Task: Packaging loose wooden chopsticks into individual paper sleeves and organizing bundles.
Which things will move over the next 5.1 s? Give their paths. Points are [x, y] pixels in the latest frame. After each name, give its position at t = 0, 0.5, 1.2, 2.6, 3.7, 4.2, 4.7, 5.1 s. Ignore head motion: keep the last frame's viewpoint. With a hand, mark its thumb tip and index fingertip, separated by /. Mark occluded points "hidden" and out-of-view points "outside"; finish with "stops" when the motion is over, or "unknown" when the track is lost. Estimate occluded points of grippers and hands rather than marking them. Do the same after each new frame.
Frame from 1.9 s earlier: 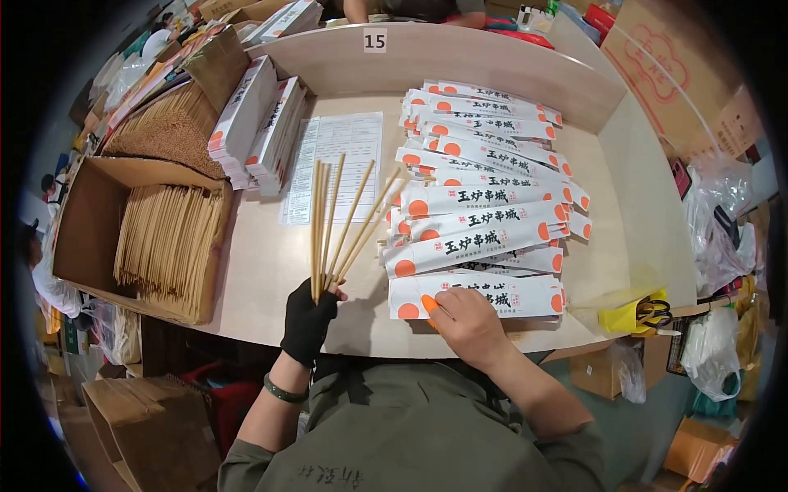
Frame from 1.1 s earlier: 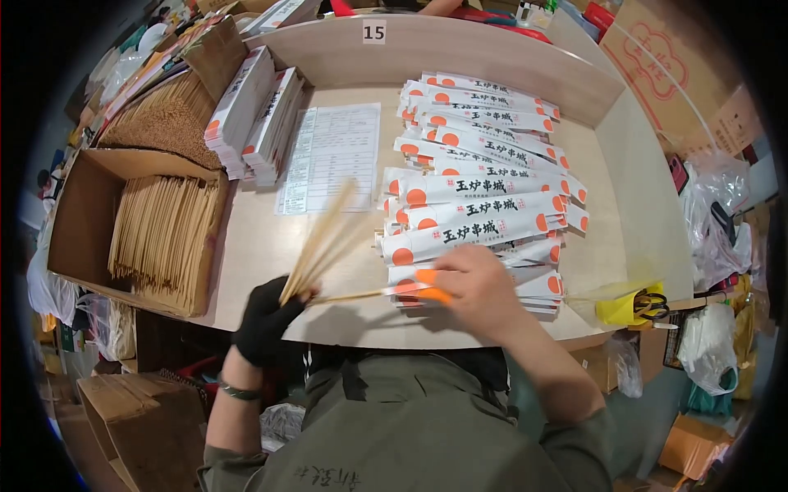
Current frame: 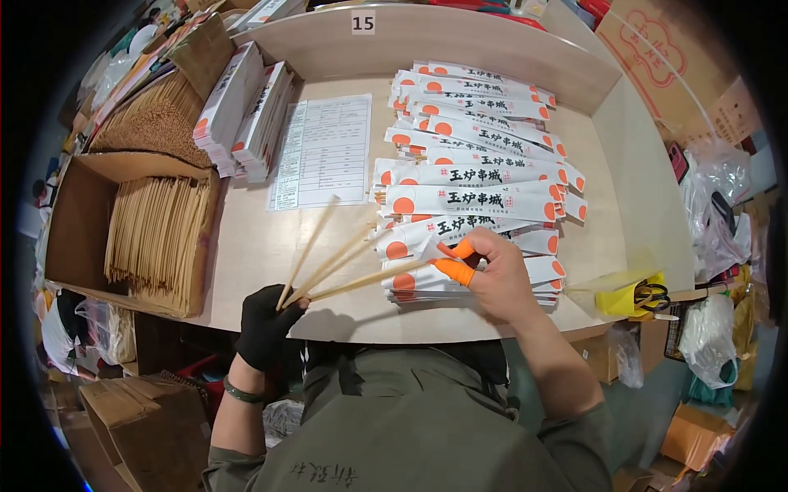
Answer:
small bunch of wooden chopsticks: [323, 261] [319, 257] [337, 236] hidden hidden hidden hidden hidden
large bunch of wooden chopsticks: hidden hidden hidden hidden [179, 227] [157, 215] [339, 279] [274, 234]
white printed paper sleeve: [492, 262] [475, 268] [474, 217] hidden hidden hidden hidden hidden
white printed paper sleeve: hidden hidden [478, 274] [471, 178] hidden hidden hidden hidden
left hand: [301, 301]/[301, 301] [304, 290]/[310, 287] [324, 280]/[328, 272] [162, 280]/[155, 277] [189, 258]/[176, 252] [186, 257]/[185, 254] [363, 287]/[356, 272] [337, 277]/[326, 275]
right hand: [440, 268]/[457, 265] [419, 291]/[416, 277] [434, 294]/[435, 287] [495, 190]/[490, 164] [451, 305]/[440, 264] [407, 322]/[404, 249] [315, 299]/[320, 252] [413, 310]/[407, 241]

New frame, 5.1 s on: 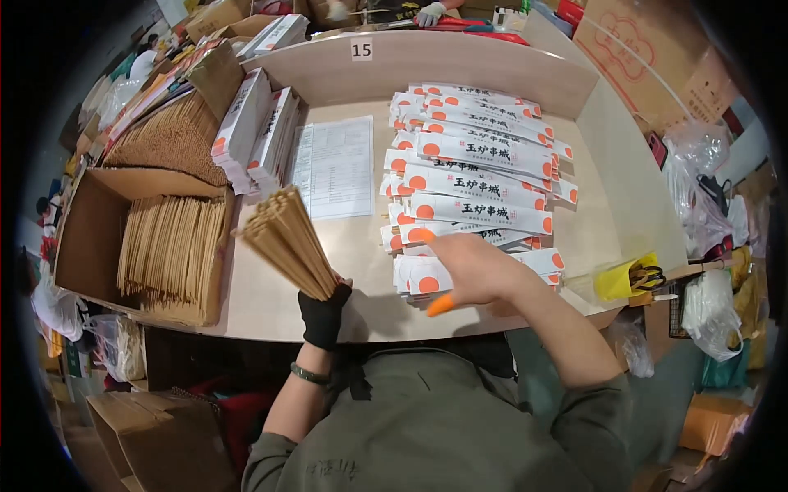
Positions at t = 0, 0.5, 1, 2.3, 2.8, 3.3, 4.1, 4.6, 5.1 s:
large bunch of wooden chopsticks: [291, 244] [355, 235] [327, 252] [320, 234] [313, 263] [300, 261] [294, 184] [296, 221] [296, 243]
white printed paper sleeve: [483, 271] [484, 270] [484, 271] [494, 273] [502, 268] [505, 266] [478, 235] [471, 236] [471, 236]
left hand: [351, 282]/[341, 281] [358, 279]/[346, 269] [366, 287]/[365, 271] [347, 293]/[346, 294] [318, 303]/[303, 290] [296, 298]/[280, 269] [356, 259]/[353, 256] [330, 281]/[328, 276] [312, 296]/[300, 282]
right hand: [424, 305]/[415, 243] [466, 302]/[462, 262] [343, 309]/[355, 233] [449, 298]/[445, 288] [446, 277]/[455, 275] [444, 280]/[448, 274] [431, 277]/[426, 257] [451, 291]/[457, 286] [458, 270]/[469, 268]

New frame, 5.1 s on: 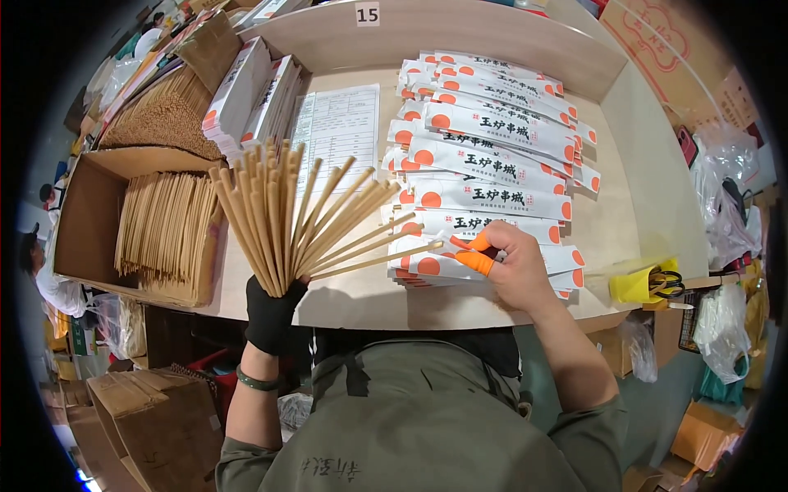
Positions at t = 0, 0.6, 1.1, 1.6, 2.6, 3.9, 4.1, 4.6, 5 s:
large bunch of wooden chopsticks: [289, 221] [316, 224] [331, 167] [295, 197] [320, 173] [272, 150] [304, 180] [290, 215] [300, 180]
white printed paper sleeve: [511, 253] [503, 245] [483, 207] [483, 207] hidden hidden hidden hidden hidden
white printed paper sleeve: hidden hidden [501, 265] [500, 256] [497, 258] [488, 192] [497, 184] stops
white printed paper sleeve: hidden hidden hidden hidden hidden hidden [488, 269] [502, 251] [458, 264]
left hand: [304, 278]/[292, 263] [301, 267]/[291, 250] [353, 232]/[345, 227] [318, 259]/[306, 252] [336, 232]/[327, 226] [347, 222]/[348, 223] [336, 247]/[337, 250] [304, 282]/[301, 278] [342, 268]/[347, 258]
right hand: [463, 260]/[475, 258] [454, 261]/[459, 250] [457, 290]/[450, 268] [446, 263]/[459, 261] [456, 279]/[446, 262] [429, 264]/[427, 232] [444, 288]/[443, 279] [454, 258]/[468, 258] [416, 283]/[419, 265]

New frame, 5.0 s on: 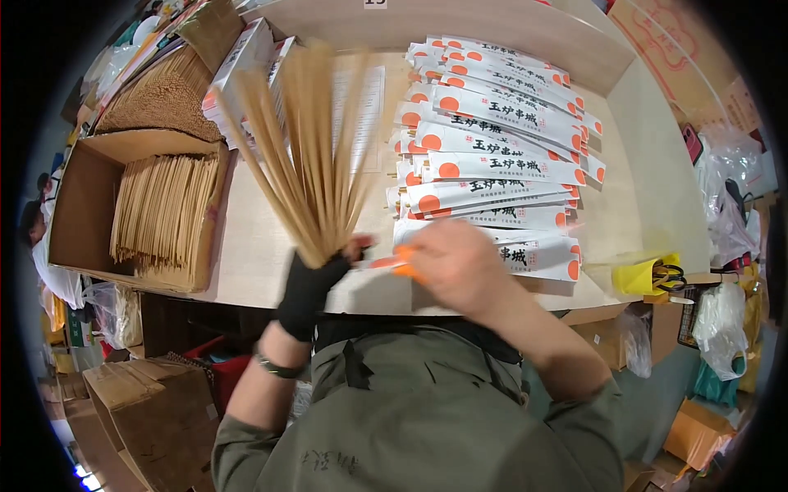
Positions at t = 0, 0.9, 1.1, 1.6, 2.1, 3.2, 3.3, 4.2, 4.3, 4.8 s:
large bunch of wooden chopsticks: [308, 160] [283, 199] [303, 209] [289, 156] [282, 180] [287, 164] [276, 163] [293, 160] [292, 162] [281, 184]
white printed paper sleeve: [468, 250] [488, 196] [488, 196] hidden hidden hidden hidden hidden hidden hidden
white printed paper sleeve: hidden [517, 240] [521, 243] [495, 205] [495, 205] hidden hidden hidden hidden hidden
white printed paper sleeve: hidden hidden hidden [497, 249] [519, 232] [524, 243] [521, 232] [495, 210] [495, 210] hidden
white printed paper sleeve: hidden hidden hidden hidden hidden hidden hidden [502, 252] [501, 252] [522, 231]
left hand: [348, 250]/[353, 241] [314, 263]/[308, 262] [309, 267]/[305, 259] [329, 225]/[329, 225] [311, 249]/[311, 249] [310, 233]/[303, 233] [305, 235]/[300, 238] [330, 218]/[334, 223] [330, 220]/[333, 225] [313, 247]/[310, 248]
right hand: [425, 268]/[428, 250] [469, 236]/[485, 236] [470, 250]/[481, 244] [449, 274]/[443, 255] [468, 234]/[483, 235] [474, 230]/[484, 220] [483, 229]/[495, 219] [462, 274]/[463, 263] [460, 269]/[464, 262] [478, 231]/[490, 231]

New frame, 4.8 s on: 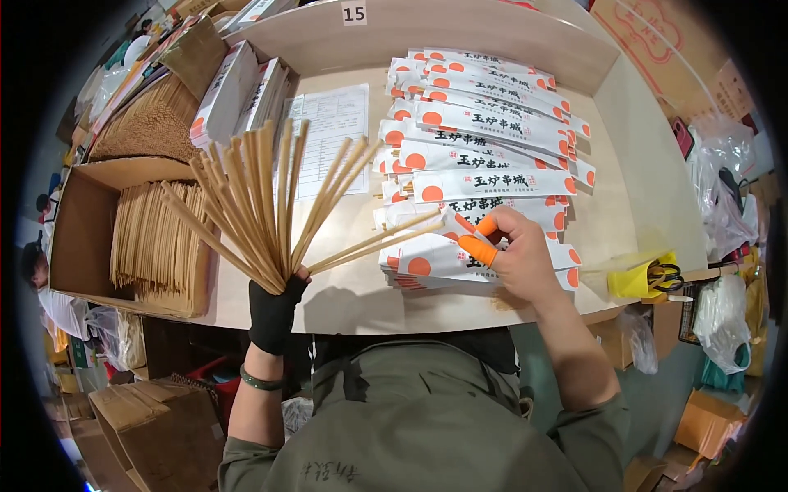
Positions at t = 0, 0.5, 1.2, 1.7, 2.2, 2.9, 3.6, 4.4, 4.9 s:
large bunch of wooden chopsticks: [268, 209] [290, 212] [266, 176] [274, 208] [269, 158] [270, 204] [257, 159] [281, 201] [271, 209]
white printed paper sleeve: [511, 242] [499, 250] [479, 221] hidden hidden hidden hidden hidden hidden
white printed paper sleeve: hidden hidden [490, 264] [508, 239] [475, 239] [484, 207] hidden hidden hidden
white printed paper sleeve: hidden hidden hidden hidden hidden [495, 261] [487, 225] [498, 201] [498, 201]
left hand: [303, 270]/[301, 271] [301, 271]/[296, 266] [306, 234]/[313, 239] [299, 274]/[292, 277] [338, 236]/[347, 220] [303, 264]/[304, 265] [330, 234]/[336, 217] [301, 266]/[298, 265] [292, 281]/[288, 276]
right hand: [465, 246]/[478, 245] [456, 260]/[460, 252] [442, 282]/[450, 279] [463, 242]/[480, 239] [420, 250]/[409, 226] [449, 266]/[459, 263] [411, 267]/[412, 240] [445, 259]/[456, 257] [458, 255]/[465, 250]

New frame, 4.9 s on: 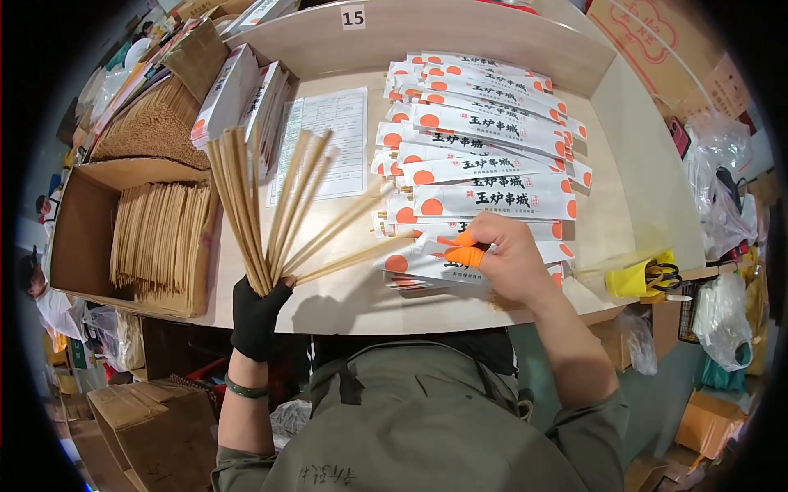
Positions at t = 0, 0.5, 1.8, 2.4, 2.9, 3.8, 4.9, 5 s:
large bunch of wooden chopsticks: [268, 212] [296, 159] [278, 178] [286, 212] [289, 226] [264, 213] [279, 166] [261, 162]
white printed paper sleeve: [499, 250] [459, 184] hidden hidden hidden hidden hidden hidden
white printed paper sleeve: hidden [472, 261] [492, 179] [514, 162] stops
white printed paper sleeve: hidden hidden [473, 261] [488, 264] [501, 256] [498, 195] stops
white printed paper sleeve: hidden hidden hidden hidden hidden [483, 262] [449, 242] [443, 204]
left hand: [289, 282]/[286, 277] [330, 240]/[332, 241] [321, 245]/[326, 240] [301, 264]/[305, 267] [294, 286]/[288, 282] [295, 262]/[297, 265] [337, 234]/[350, 230] [321, 230]/[333, 226]
right hand: [453, 255]/[460, 250] [421, 257]/[415, 228] [427, 251]/[429, 240] [431, 270]/[442, 267] [448, 260]/[458, 255] [431, 276]/[435, 265] [385, 263]/[374, 244] [413, 232]/[402, 209]

